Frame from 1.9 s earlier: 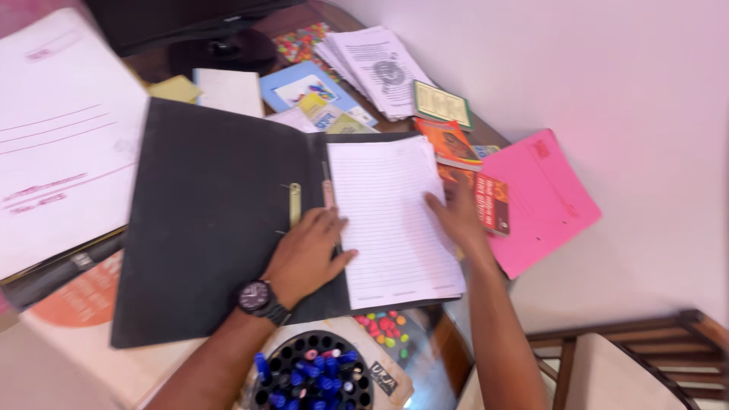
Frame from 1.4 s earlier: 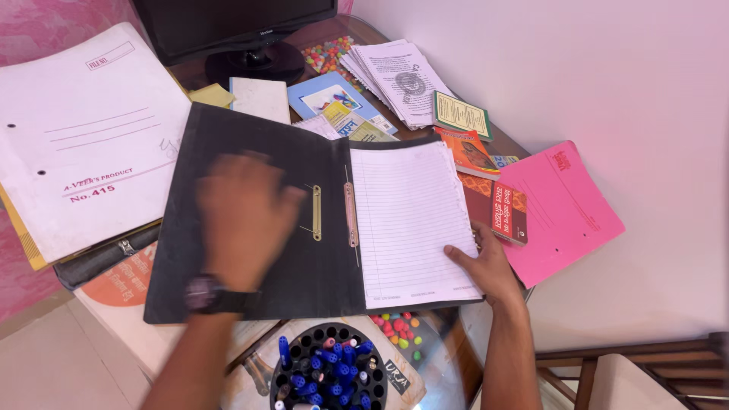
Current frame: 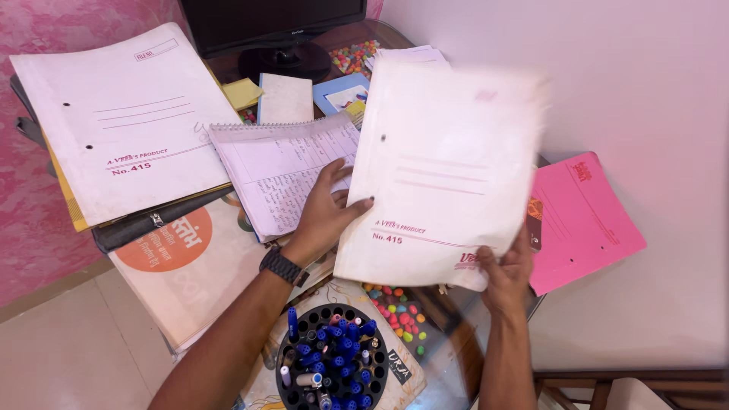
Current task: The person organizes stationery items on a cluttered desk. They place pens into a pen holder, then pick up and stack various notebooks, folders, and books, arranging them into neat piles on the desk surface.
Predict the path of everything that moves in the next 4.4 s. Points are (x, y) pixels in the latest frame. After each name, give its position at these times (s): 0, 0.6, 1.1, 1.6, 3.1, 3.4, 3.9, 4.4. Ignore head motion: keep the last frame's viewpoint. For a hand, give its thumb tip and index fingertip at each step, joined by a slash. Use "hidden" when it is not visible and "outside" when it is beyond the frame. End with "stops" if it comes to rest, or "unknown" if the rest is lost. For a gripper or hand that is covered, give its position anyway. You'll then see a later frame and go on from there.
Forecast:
white file folder with black lining: (442, 177) (450, 140) (63, 92) (40, 92) (134, 92) stops
spiral notebook with blue cover: (285, 171) (285, 171) (285, 171) (285, 130) (292, 182) stops
pink file folder: (581, 222) (581, 222) (581, 222) (581, 222) (559, 212) (567, 217) (625, 130) (331, 194)
left hand: (369, 203)/(346, 163) (366, 191)/(360, 167) (30, 189)/(12, 173) outside (348, 266)/(379, 228) (357, 271)/(382, 234) (362, 238)/(371, 215) (248, 117)/(286, 135)
right hand: (480, 247)/(506, 217) (471, 229)/(494, 204) (281, 251)/(271, 206) (346, 160)/(347, 134) (551, 241)/(581, 240) (561, 249)/(571, 251) (602, 210)/(626, 194) (404, 239)/(387, 233)

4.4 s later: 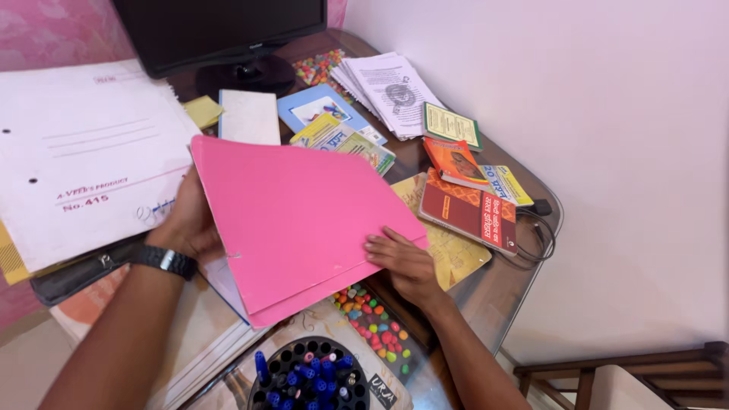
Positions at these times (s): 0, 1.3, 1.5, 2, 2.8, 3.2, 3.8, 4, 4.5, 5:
pink file folder: (302, 222) (340, 166) (315, 172) (302, 196) (319, 212) (319, 207) (302, 204) (290, 209) (256, 187) (243, 132)
stack of printed papers with round seal: (391, 92) (391, 92) (391, 92) (391, 92) (391, 92) (391, 92) (391, 92) (391, 92) (391, 92) (395, 72)
left hand: (204, 143)/(250, 157) (318, 168)/(313, 203) (218, 153)/(247, 164) (160, 229)/(122, 207) (350, 219)/(352, 215) (351, 243)/(347, 227) (351, 249)/(345, 229) (345, 245)/(339, 228) (328, 240)/(315, 229) (334, 238)/(322, 222)
right hand: (386, 257)/(367, 254) (400, 202)/(417, 162) (420, 217)/(417, 181) (438, 222)/(439, 199) (338, 290)/(349, 227) (345, 285)/(354, 235) (343, 289)/(346, 241) (346, 283)/(353, 240) (395, 163)/(403, 155) (396, 115)/(416, 99)

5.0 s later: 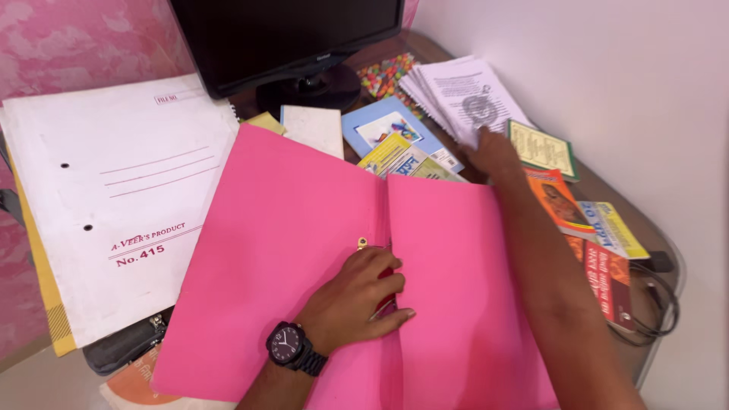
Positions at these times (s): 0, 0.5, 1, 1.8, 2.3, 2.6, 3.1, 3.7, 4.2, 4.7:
pink file folder: (364, 279) (371, 275) (388, 334) stops
stack of printed papers with round seal: (469, 102) (467, 104) (554, 77) (442, 318) (618, 350) (548, 308) (450, 331) (536, 321) (508, 318) (474, 294)
left hand: (408, 318)/(393, 295) (412, 320)/(399, 297) (412, 333)/(407, 307) (373, 281)/(361, 231) (470, 311)/(437, 236) (419, 294)/(407, 244) (406, 284)/(405, 250) (429, 313)/(424, 290) (409, 304)/(411, 265) (398, 292)/(404, 263)
right hand: (461, 146)/(484, 129) (494, 149)/(490, 134) (599, 132)/(602, 106) (499, 317)/(493, 287) (563, 316)/(599, 282) (504, 313)/(516, 295) (516, 350)/(547, 309) (566, 356)/(560, 332) (547, 343)/(564, 296) (496, 309)/(516, 257)

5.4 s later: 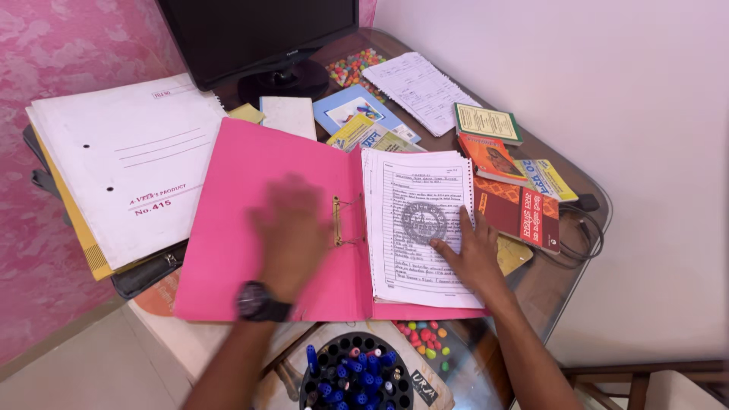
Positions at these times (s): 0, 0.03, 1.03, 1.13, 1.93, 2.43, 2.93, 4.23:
spiral notebook with blue cover: hidden hidden (280, 218) (280, 218) (280, 218) (280, 218) (332, 262) (428, 207)
pink file folder: (336, 222) (336, 222) (422, 235) (418, 236) (495, 159) (472, 152) (121, 161) (157, 170)
stack of printed papers with round seal: (423, 228) (422, 228) (468, 315) (468, 315) hidden hidden hidden hidden
left hand: (331, 228)/(309, 192) (313, 220)/(286, 183) (417, 246)/(419, 209) (402, 253)/(395, 211) (392, 179)/(376, 138) (380, 202)/(368, 160) (57, 217)/(3, 180) (129, 200)/(40, 167)
right hand: (433, 245)/(464, 211) (433, 245)/(463, 212) (469, 236)/(457, 221) (485, 229)/(465, 219) (520, 226)/(551, 207) (508, 217)/(520, 198) (307, 211)/(296, 185) (473, 160)/(480, 161)

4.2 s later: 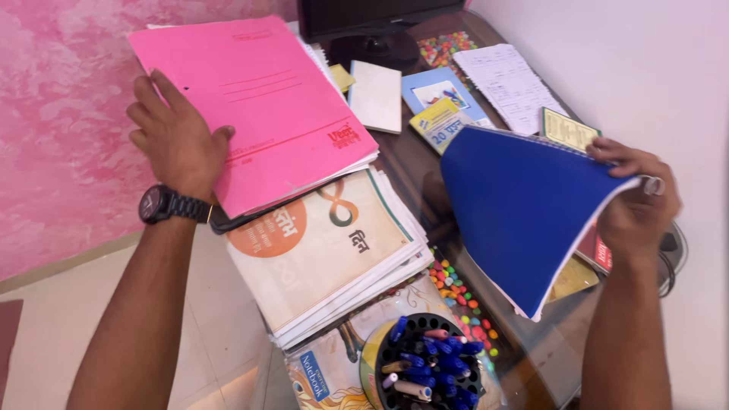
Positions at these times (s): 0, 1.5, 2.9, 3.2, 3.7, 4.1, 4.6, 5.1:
spiral notebook with blue cover: (530, 211) (652, 180) (325, 268) (325, 252) stops
small white notebook with blue spine: (375, 96) (375, 96) (375, 96) (375, 96) (385, 91) (387, 107) (442, 175) (593, 229)
yellow mathematics book with striped spine: (573, 279) (573, 279) (573, 279) (573, 279) (573, 279) (573, 279) (573, 279) (578, 246)
left hand: (226, 137)/(157, 86) (510, 243)/(499, 155) (413, 242)/(420, 223) (426, 229)/(430, 215) (422, 228)/(417, 226) (420, 228)/(413, 226) (419, 232)/(413, 228) (426, 216)/(422, 214)
right hand: (599, 173)/(613, 176) outside (420, 261)/(432, 246) (428, 255)/(434, 244) (380, 134)/(390, 106) (392, 150)/(386, 130) (454, 214)/(435, 191) (498, 262)/(518, 238)

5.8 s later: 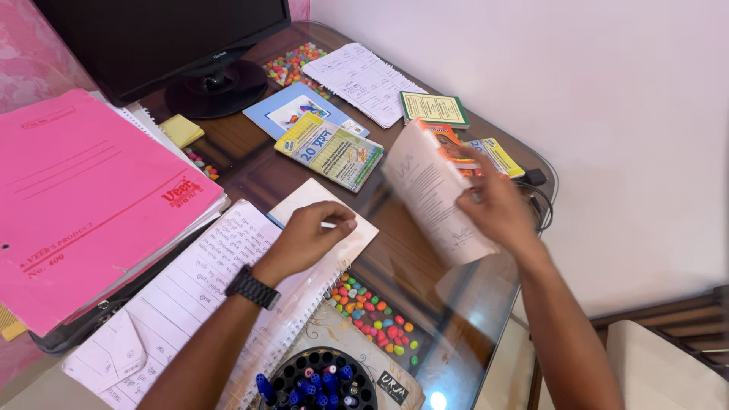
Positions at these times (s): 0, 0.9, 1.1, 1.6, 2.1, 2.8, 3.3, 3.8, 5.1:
small white notebook with blue spine: (322, 219) (322, 219) (322, 219) (322, 219) (322, 219) (322, 219) (314, 195) (293, 192) (293, 192)
yellow mathematics book with striped spine: (439, 194) (376, 172) (430, 160) (378, 188) (442, 222) (442, 286) (432, 289) (404, 277) (395, 284)
yellow and green '20' booklet: (329, 151) (329, 151) (329, 151) (329, 151) (329, 151) (329, 151) (329, 151) (329, 151) (317, 113)
left hand: (352, 225)/(350, 220) (363, 166)/(376, 160) (360, 189)/(359, 182) (336, 201)/(323, 174) (385, 226)/(380, 204) (347, 217)/(340, 222) (342, 242)/(346, 221) (367, 256)/(365, 254) (360, 262)/(357, 261)
right hand: (463, 201)/(465, 149) (388, 235)/(395, 211) (454, 209)/(466, 193) (448, 232)/(443, 198) (444, 245)/(464, 226) (461, 259)/(467, 249) (443, 260)/(451, 251) (431, 236)/(440, 219) (352, 158)/(344, 121)

